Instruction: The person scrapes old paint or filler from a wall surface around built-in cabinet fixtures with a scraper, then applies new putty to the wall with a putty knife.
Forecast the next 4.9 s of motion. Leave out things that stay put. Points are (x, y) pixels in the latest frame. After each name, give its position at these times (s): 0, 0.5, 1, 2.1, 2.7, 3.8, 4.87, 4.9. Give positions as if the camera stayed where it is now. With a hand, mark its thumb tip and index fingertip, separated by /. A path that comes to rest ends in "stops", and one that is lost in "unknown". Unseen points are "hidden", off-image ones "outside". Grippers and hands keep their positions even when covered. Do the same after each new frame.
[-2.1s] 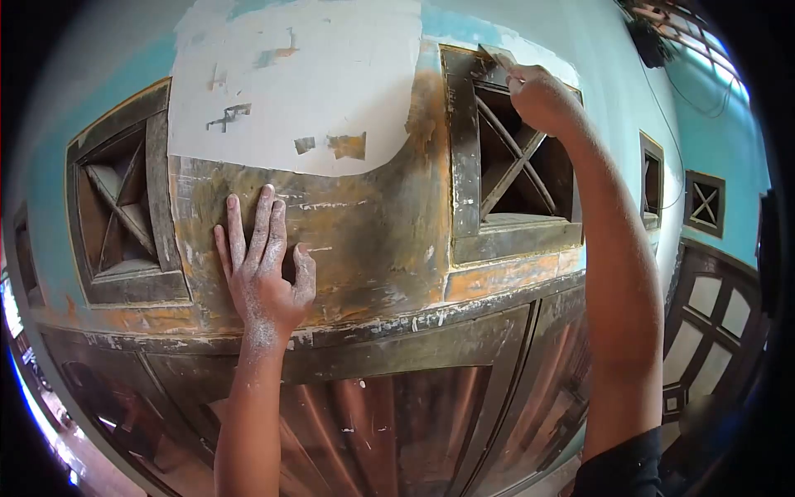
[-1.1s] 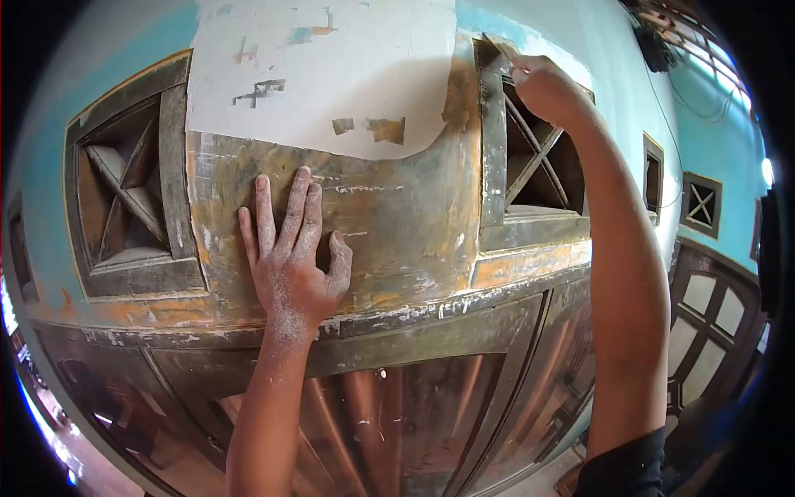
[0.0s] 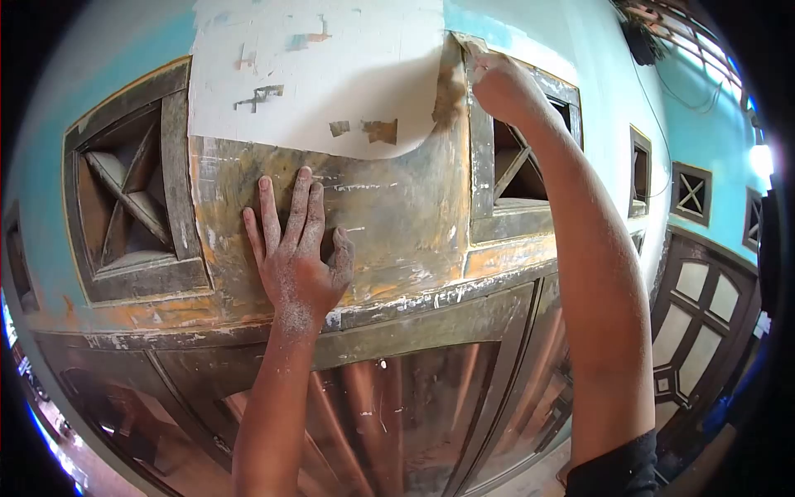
metal paint scraper: (475, 48) (466, 58) (465, 55) (487, 53) (515, 52) (533, 66) stops
right hand: (484, 79)/(474, 74) (471, 81)/(466, 71) (464, 86)/(460, 75) (487, 87)/(486, 91) (510, 72)/(502, 71) (534, 78)/(528, 71) (535, 82)/(531, 78) (534, 83)/(530, 79)

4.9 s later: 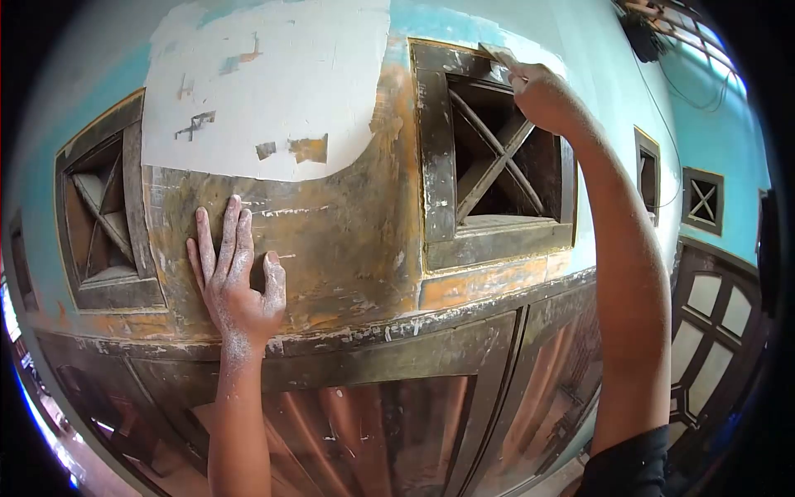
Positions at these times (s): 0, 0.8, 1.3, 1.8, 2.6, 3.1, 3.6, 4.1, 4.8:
metal paint scraper: (504, 58) (513, 61) (523, 68) (525, 56) (532, 59) (539, 70) (543, 73) (546, 70) (552, 70)
right hand: (505, 78)/(504, 75) (512, 77)/(510, 76) (533, 86)/(521, 79) (526, 72)/(525, 71) (531, 68)/(530, 71) (540, 84)/(541, 77) (546, 86)/(543, 82) (550, 83)/(546, 80) (556, 82)/(550, 79)

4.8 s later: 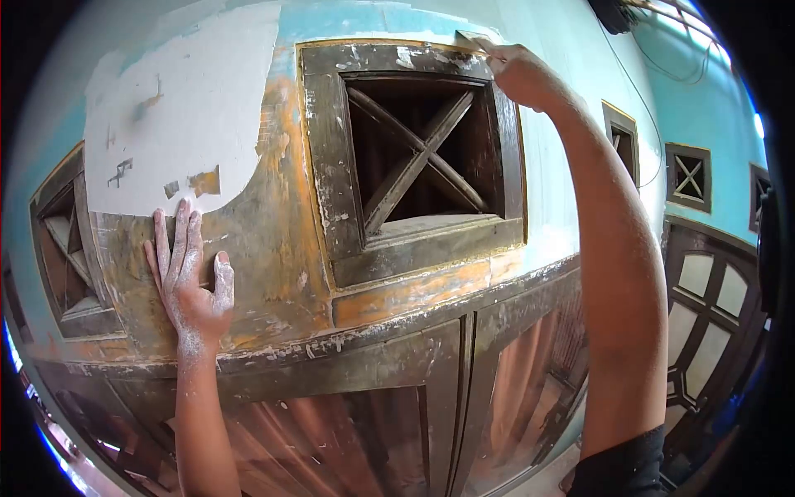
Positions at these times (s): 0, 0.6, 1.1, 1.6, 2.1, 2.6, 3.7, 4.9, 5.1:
metal paint scraper: (482, 45) (488, 41) (494, 55) (504, 60) (509, 59) (508, 60) (501, 67) (490, 62) (486, 61)
right hand: (486, 57)/(483, 56) (487, 54)/(488, 54) (499, 69)/(498, 63) (512, 72)/(507, 76) (516, 71)/(513, 72) (513, 72)/(510, 77) (508, 83)/(498, 79) (495, 76)/(487, 70) (491, 79)/(487, 76)

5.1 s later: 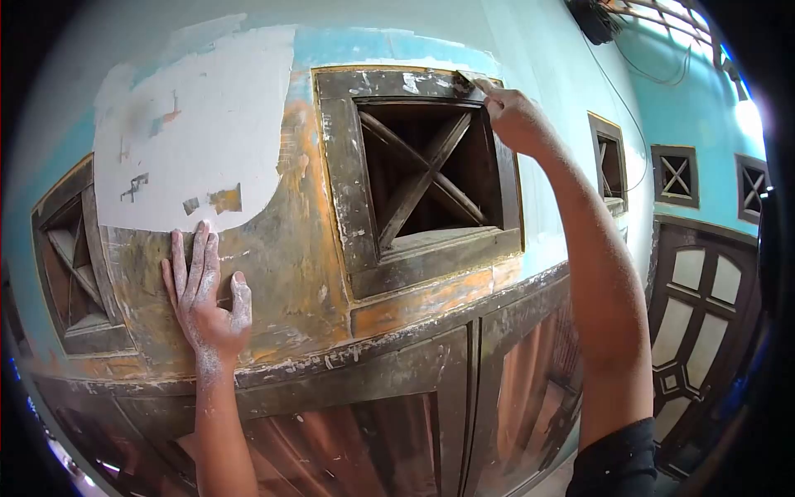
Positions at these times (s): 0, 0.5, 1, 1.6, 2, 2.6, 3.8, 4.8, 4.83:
metal paint scraper: (482, 84) (472, 81) (467, 81) (458, 79) (455, 77) (444, 76) (425, 72) (410, 75) (410, 75)
right hand: (487, 101)/(483, 98) (477, 95)/(478, 93) (470, 95)/(470, 91) (460, 97)/(462, 98) (459, 94)/(459, 91) (454, 94)/(449, 95) (437, 90)/(427, 86) (422, 94)/(417, 86) (422, 93)/(415, 86)

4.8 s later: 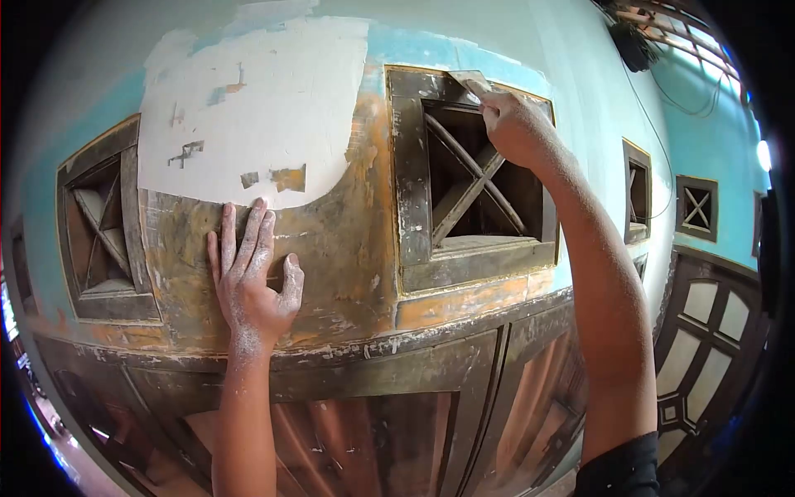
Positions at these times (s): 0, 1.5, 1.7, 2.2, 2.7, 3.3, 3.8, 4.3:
metal paint scraper: (475, 86) (451, 74) (451, 77) (444, 76) (435, 75) (416, 70) (380, 176) (373, 179)
right hand: (485, 105)/(477, 96) (466, 95)/(462, 87) (459, 101)/(454, 93) (457, 101)/(450, 94) (447, 98)/(442, 90) (423, 94)/(414, 82) (395, 221)/(383, 182) (387, 226)/(375, 180)

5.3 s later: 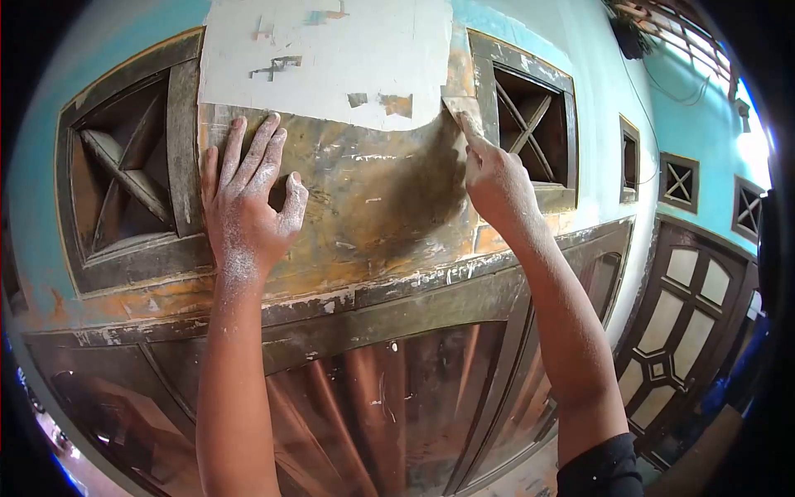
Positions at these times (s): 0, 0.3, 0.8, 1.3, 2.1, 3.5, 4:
metal paint scraper: (465, 117) (465, 113) (464, 105) (462, 99) (460, 86) (459, 73) (458, 67)
right hand: (473, 152)/(461, 131) (470, 147)/(461, 112) (468, 138)/(461, 104) (466, 130)/(460, 107) (461, 120)/(457, 105) (472, 105)/(467, 114) (468, 98)/(466, 105)

